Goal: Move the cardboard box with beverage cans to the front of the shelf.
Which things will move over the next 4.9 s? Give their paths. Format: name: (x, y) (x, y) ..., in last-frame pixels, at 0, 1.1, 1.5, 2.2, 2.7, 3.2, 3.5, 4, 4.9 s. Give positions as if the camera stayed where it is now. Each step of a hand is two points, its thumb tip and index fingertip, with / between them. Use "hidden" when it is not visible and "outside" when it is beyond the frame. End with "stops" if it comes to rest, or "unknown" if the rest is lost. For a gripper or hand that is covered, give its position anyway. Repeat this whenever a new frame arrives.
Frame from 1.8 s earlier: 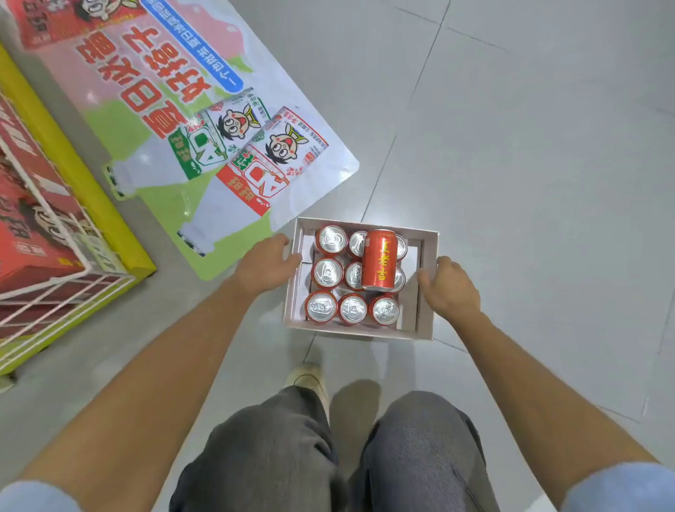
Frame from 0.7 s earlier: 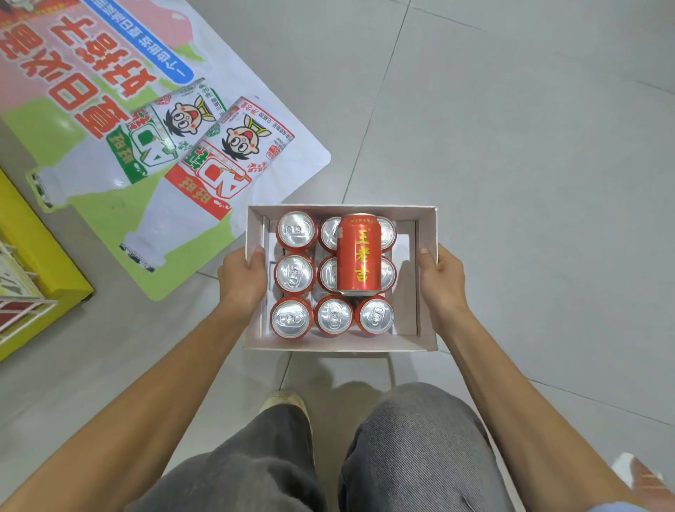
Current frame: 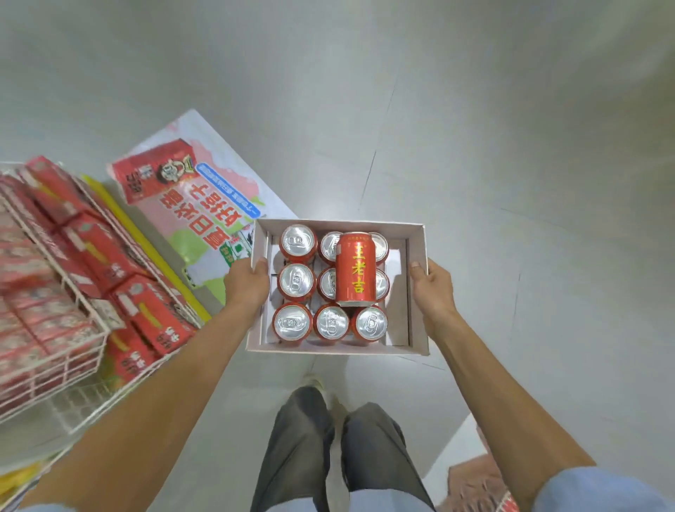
white cardboard box: (339, 287) outside outside outside outside outside outside outside outside
red beverage can: (356, 269) outside outside outside outside outside outside outside outside
red beverage can: (296, 282) outside outside outside outside outside outside outside outside
red beverage can: (298, 243) outside outside outside outside outside outside outside outside
red beverage can: (378, 285) outside outside outside outside outside outside outside outside
red beverage can: (292, 323) (328, 5) outside outside outside outside outside outside outside
red beverage can: (369, 324) (408, 18) outside outside outside outside outside outside outside
red beverage can: (332, 247) outside outside outside outside outside outside outside outside
red beverage can: (378, 247) outside outside outside outside outside outside outside outside
left hand: (260, 257)/(261, 270) outside outside outside outside outside outside outside outside
right hand: (415, 265)/(401, 267) outside outside outside outside outside outside outside outside

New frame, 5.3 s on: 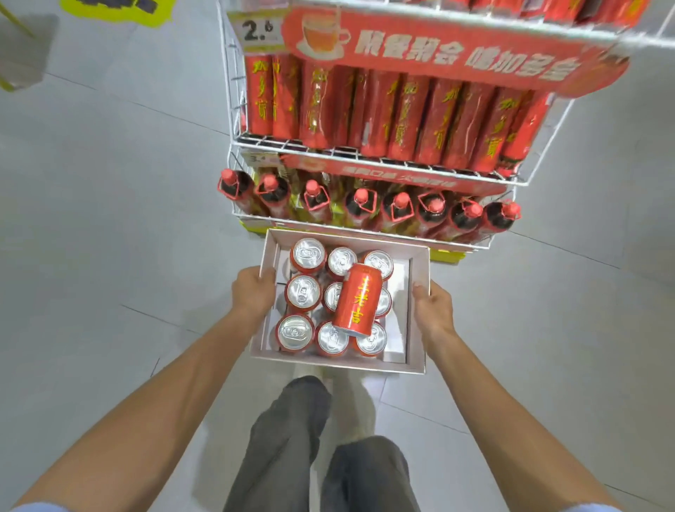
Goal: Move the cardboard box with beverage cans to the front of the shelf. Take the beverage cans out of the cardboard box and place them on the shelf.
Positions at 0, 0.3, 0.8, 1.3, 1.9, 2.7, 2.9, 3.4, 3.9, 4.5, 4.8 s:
white cardboard box: (342, 302) (334, 297) (336, 308) (339, 280) stops
red beverage can: (358, 300) (346, 296) (345, 305) (349, 278) (349, 272) (350, 268) (351, 265) (363, 257) outside hidden hidden
red beverage can: (303, 292) (307, 291) (316, 301) (318, 274) (320, 269) (321, 269) (322, 268) (333, 248) outside hidden hidden
red beverage can: (308, 255) (311, 266) (319, 282) (323, 255) stops
red beverage can: (381, 303) (362, 298) (358, 307) (362, 280) (361, 276) hidden hidden hidden hidden hidden hidden
red beverage can: (295, 333) (302, 319) (310, 322) (313, 295) (315, 289) stops
red beverage can: (370, 339) (355, 324) (352, 327) (355, 300) (355, 293) stops
red beverage can: (341, 262) (334, 271) (337, 285) (340, 259) stops
red beverage can: (378, 265) (359, 273) (356, 288) (359, 262) stops
left hand: (266, 268)/(270, 287) (284, 276)/(288, 289) (298, 288)/(302, 298) (301, 264)/(305, 271) (301, 262)/(303, 271) (331, 278)/(318, 265) (331, 278)/(319, 266) (342, 256)/(328, 235) outside unknown
right hand: (417, 283)/(405, 286) (385, 285)/(382, 283) (377, 297)/(372, 300) (380, 273)/(374, 273) (377, 271)/(377, 268) (338, 270)/(357, 264) (339, 269)/(357, 263) (351, 262)/(370, 237) outside unknown

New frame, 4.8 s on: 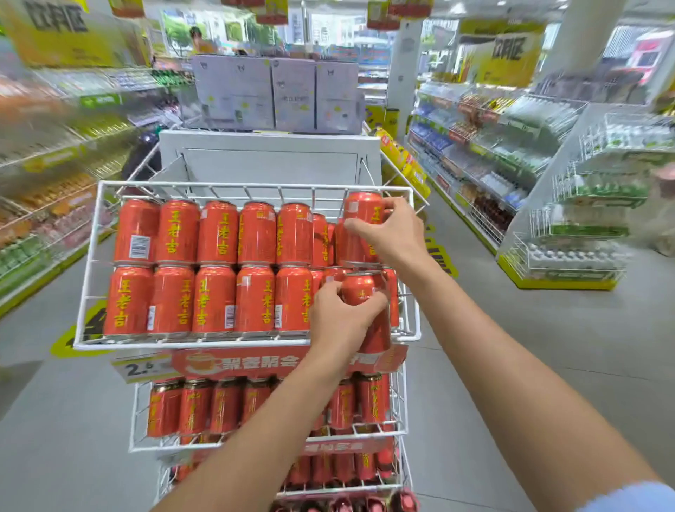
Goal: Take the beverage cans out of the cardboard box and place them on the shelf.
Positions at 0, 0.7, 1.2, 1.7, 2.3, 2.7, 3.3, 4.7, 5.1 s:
red beverage can: (363, 228) (338, 236) stops
red beverage can: (365, 311) (363, 297) (363, 299) (376, 297) (388, 300) (391, 293) stops
left hand: (383, 295)/(369, 299) (387, 271)/(347, 286) (381, 278)/(342, 286) (392, 268)/(355, 287) (419, 288)/(373, 293) (397, 426)/(350, 391) outside outside outside
right hand: (345, 222)/(372, 212) (318, 226)/(353, 233) (319, 231)/(357, 232) (370, 207)/(371, 218) (465, 407)/(467, 396) (455, 473)/(464, 434) outside outside outside

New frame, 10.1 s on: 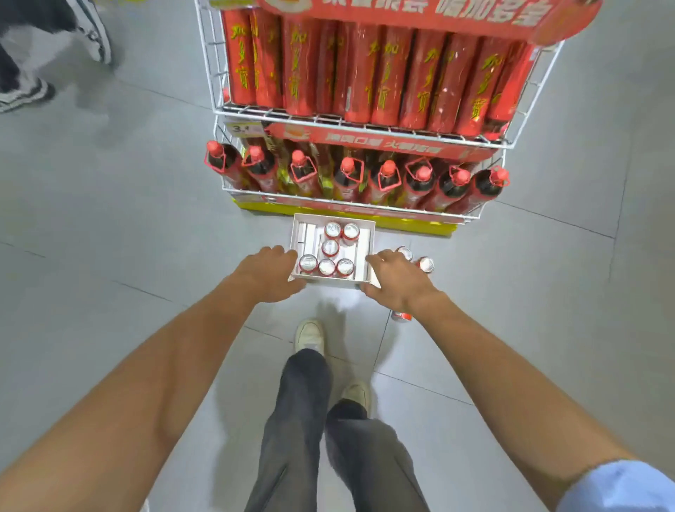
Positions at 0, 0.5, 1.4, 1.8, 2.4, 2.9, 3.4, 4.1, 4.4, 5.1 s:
red beverage can: (308, 264) (308, 264) (314, 255) (319, 190) hidden hidden hidden hidden hidden hidden
red beverage can: (345, 268) (345, 268) (345, 261) (352, 197) hidden hidden hidden hidden hidden hidden
left hand: (304, 279)/(289, 259) (316, 261)/(307, 252) (322, 258)/(317, 242) (333, 198)/(321, 175) unknown
right hand: (363, 283)/(373, 261) (342, 263)/(348, 251) (341, 262)/(345, 248) (346, 203)/(351, 172) unknown

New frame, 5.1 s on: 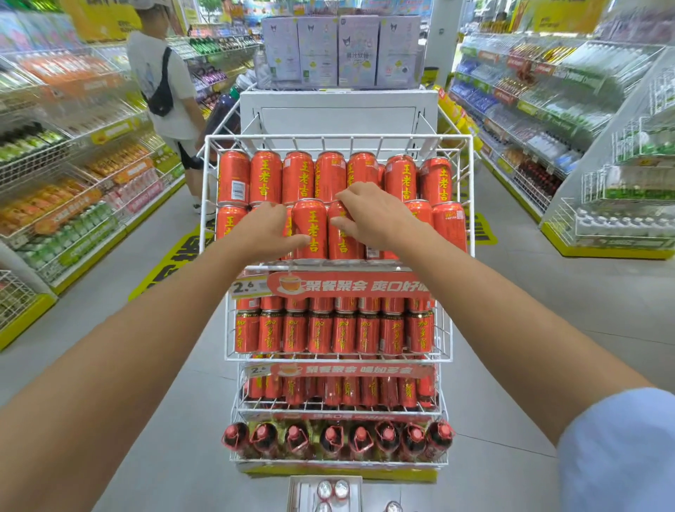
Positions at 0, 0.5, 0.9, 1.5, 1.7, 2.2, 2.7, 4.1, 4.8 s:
red beverage can: (325, 490) (325, 490) (325, 490) (325, 490) (325, 490) (325, 490) (326, 489) (382, 221) (406, 171)
red beverage can: (342, 489) (342, 489) (342, 489) (342, 489) (342, 489) (341, 491) (341, 489) (434, 223) (443, 170)
left hand: (317, 238)/(286, 234) (325, 356)/(302, 332) (324, 439)/(306, 414) outside outside (324, 500)/(319, 491) (330, 500)/(326, 484) (405, 181)/(379, 199) (435, 130)/(396, 153)
right hand: (334, 220)/(344, 201) (380, 322)/(398, 290) (376, 427)/(393, 399) outside outside/(341, 511) (341, 499)/(346, 486) (334, 501)/(342, 485) (419, 201)/(440, 185) (436, 148)/(451, 143)

